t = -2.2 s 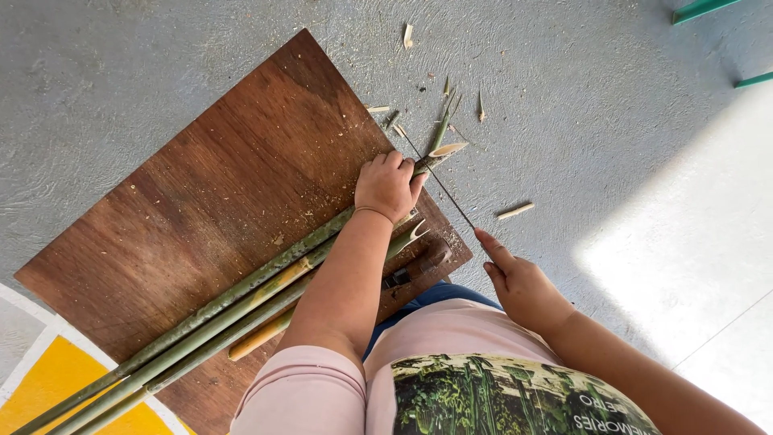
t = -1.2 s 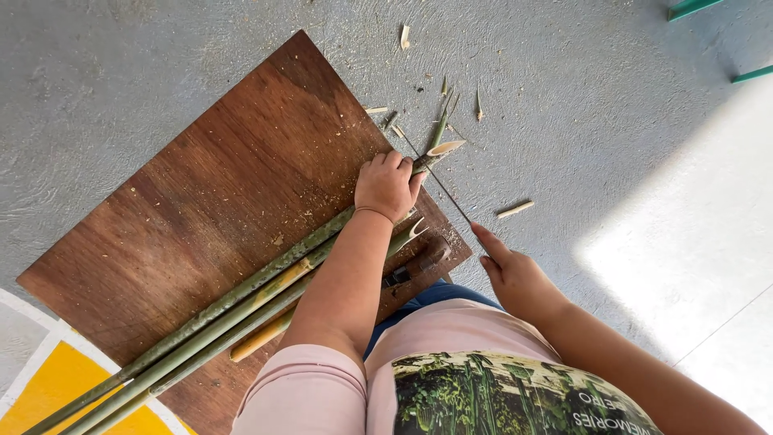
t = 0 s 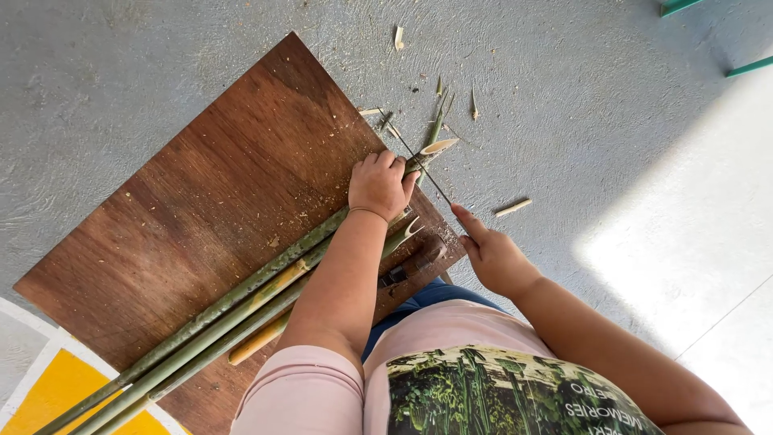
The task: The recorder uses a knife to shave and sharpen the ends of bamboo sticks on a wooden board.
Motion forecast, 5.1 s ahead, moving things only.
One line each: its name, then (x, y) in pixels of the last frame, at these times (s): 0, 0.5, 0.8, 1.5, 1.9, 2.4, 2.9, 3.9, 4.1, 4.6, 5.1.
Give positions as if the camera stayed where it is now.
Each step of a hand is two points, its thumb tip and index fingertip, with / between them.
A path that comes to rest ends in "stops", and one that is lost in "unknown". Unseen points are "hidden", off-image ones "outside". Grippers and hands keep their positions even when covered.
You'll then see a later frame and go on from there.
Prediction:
long serrated knife with grey handle: (432, 181) (424, 171) (457, 214) (439, 192) (451, 202) (432, 181) (409, 151) (435, 194) (405, 147) (423, 177) (453, 216)
mottled green bamboo stick with pointed end: (250, 284) (251, 283) (254, 284) (258, 279) stops
right hand: (463, 239)/(455, 205) (453, 228)/(445, 193) (485, 267)/(477, 231) (457, 256)/(458, 214) (465, 270)/(471, 221) (447, 246)/(454, 203) (421, 217)/(431, 175) (449, 258)/(457, 213) (418, 209)/(425, 167) (436, 236)/(442, 195) (469, 284)/(475, 236)

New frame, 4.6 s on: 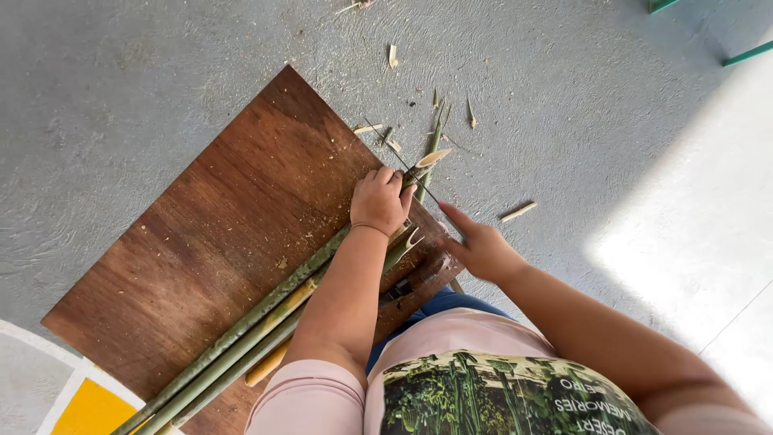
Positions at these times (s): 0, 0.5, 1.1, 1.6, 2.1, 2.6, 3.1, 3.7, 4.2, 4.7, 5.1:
long serrated knife with grey handle: (423, 186) (456, 222) (455, 226) (445, 214) (413, 176) (410, 172) (448, 218) (456, 224) (473, 238) (444, 210) (406, 170)
mottled green bamboo stick with pointed end: (279, 294) (274, 296) (275, 296) (283, 294) (293, 287) (295, 288) (294, 287) (290, 291) (293, 288) (294, 290) (283, 300)
right hand: (440, 243)/(443, 202) (477, 288)/(479, 240) (476, 291)/(478, 245) (465, 280)/(468, 236) (433, 238)/(437, 201) (432, 234)/(438, 197) (464, 274)/(466, 232) (476, 284)/(478, 241) (492, 295)/(490, 251) (464, 268)/(463, 226) (429, 227)/(430, 193)

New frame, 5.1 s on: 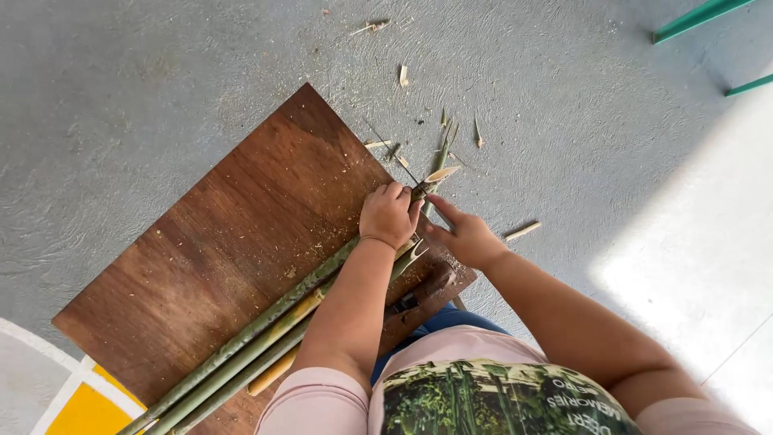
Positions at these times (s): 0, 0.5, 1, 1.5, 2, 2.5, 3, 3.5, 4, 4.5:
long serrated knife with grey handle: (412, 178) (454, 219) (486, 251) (448, 215) (413, 178) (413, 178) (453, 217) (479, 244) (453, 228) (527, 145)
mottled green bamboo stick with pointed end: (286, 301) (282, 301) (278, 306) (271, 309) (269, 313) (267, 315) (266, 315) (265, 318) (262, 319) (267, 308)
left hand: (420, 201)/(407, 195) (420, 196)/(408, 188) (419, 194)/(406, 186) (419, 195)/(405, 190) (419, 198)/(406, 191) (419, 199)/(407, 193) (418, 196)/(407, 188) (420, 197)/(409, 193) (417, 195)/(404, 193) (418, 198)/(397, 163)
right hand: (432, 234)/(434, 202) (475, 273)/(474, 236) (508, 312)/(504, 271) (470, 273)/(468, 235) (430, 228)/(431, 196) (434, 229)/(436, 199) (479, 270)/(476, 235) (496, 283)/(503, 263) (473, 265)/(487, 274) (534, 233)/(536, 237)

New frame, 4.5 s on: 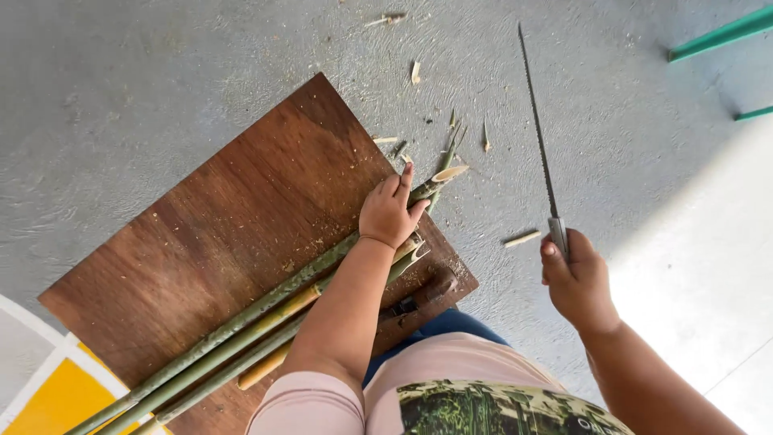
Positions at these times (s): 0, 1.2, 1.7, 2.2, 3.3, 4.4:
long serrated knife with grey handle: (543, 157) (499, 208) (505, 145) (468, 100) (479, 154) (463, 223)
mottled green bamboo stick with pointed end: (266, 301) (285, 287) (288, 283) (282, 287) (296, 279) (293, 281)
left hand: (426, 201)/(409, 164) (417, 187)/(414, 184) (414, 195)/(420, 166) (417, 196)/(420, 159) (421, 199)/(417, 179) (421, 198)/(415, 183)
right hand: (543, 247)/(544, 251) (503, 271)/(513, 268) (476, 231)/(490, 216) (427, 185)/(443, 165) (472, 239)/(479, 208) (488, 278)/(478, 252)

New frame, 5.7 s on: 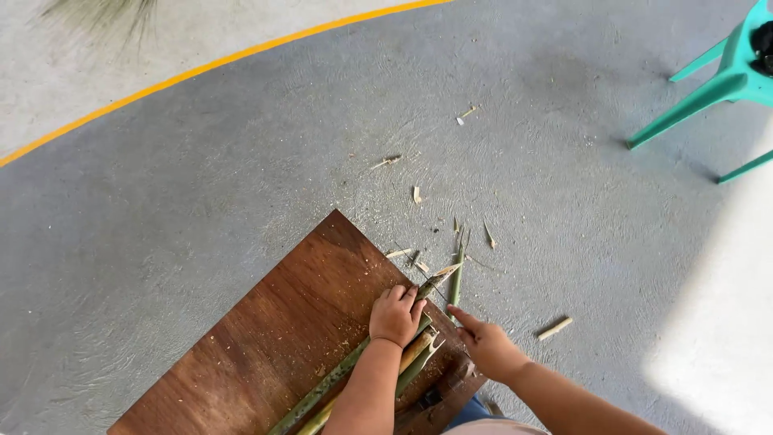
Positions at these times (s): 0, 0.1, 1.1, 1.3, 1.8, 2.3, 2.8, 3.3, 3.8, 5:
long serrated knife with grey handle: (435, 289) (453, 304) (427, 281) (465, 320) (456, 314) (447, 305) (429, 284) (420, 269) (438, 295) (422, 272)
mottled green bamboo stick with pointed end: (332, 378) (329, 381) (317, 384) (310, 388) (306, 393) (310, 395) (306, 390) (296, 394) (301, 393) (308, 385)
right hand: (461, 329)/(451, 308) (481, 345)/(470, 322) (454, 324)/(446, 301) (498, 374)/(486, 343) (483, 358)/(470, 344) (473, 335)/(481, 347) (453, 314)/(461, 326) (448, 308)/(457, 319) (459, 323)/(466, 334) (449, 307)/(455, 317)

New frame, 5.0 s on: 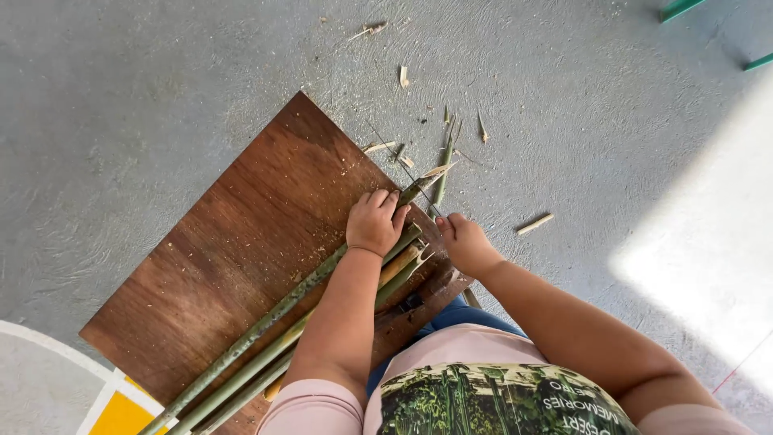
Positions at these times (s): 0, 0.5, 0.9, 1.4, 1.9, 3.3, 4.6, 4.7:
long serrated knife with grey handle: (415, 182) (416, 187) (464, 238) (463, 241) (447, 221) (431, 200) stops
mottled green bamboo stick with pointed end: (294, 298) (297, 297) (290, 302) (288, 306) (277, 309) (258, 323) (285, 308) (283, 308)
right hand: (443, 221)/(448, 231) (440, 221)/(450, 233) (488, 270)/(497, 286) (488, 270)/(494, 282) (476, 256)/(482, 272) (451, 239)/(464, 250) (452, 244)/(445, 222) (457, 239)/(449, 219)

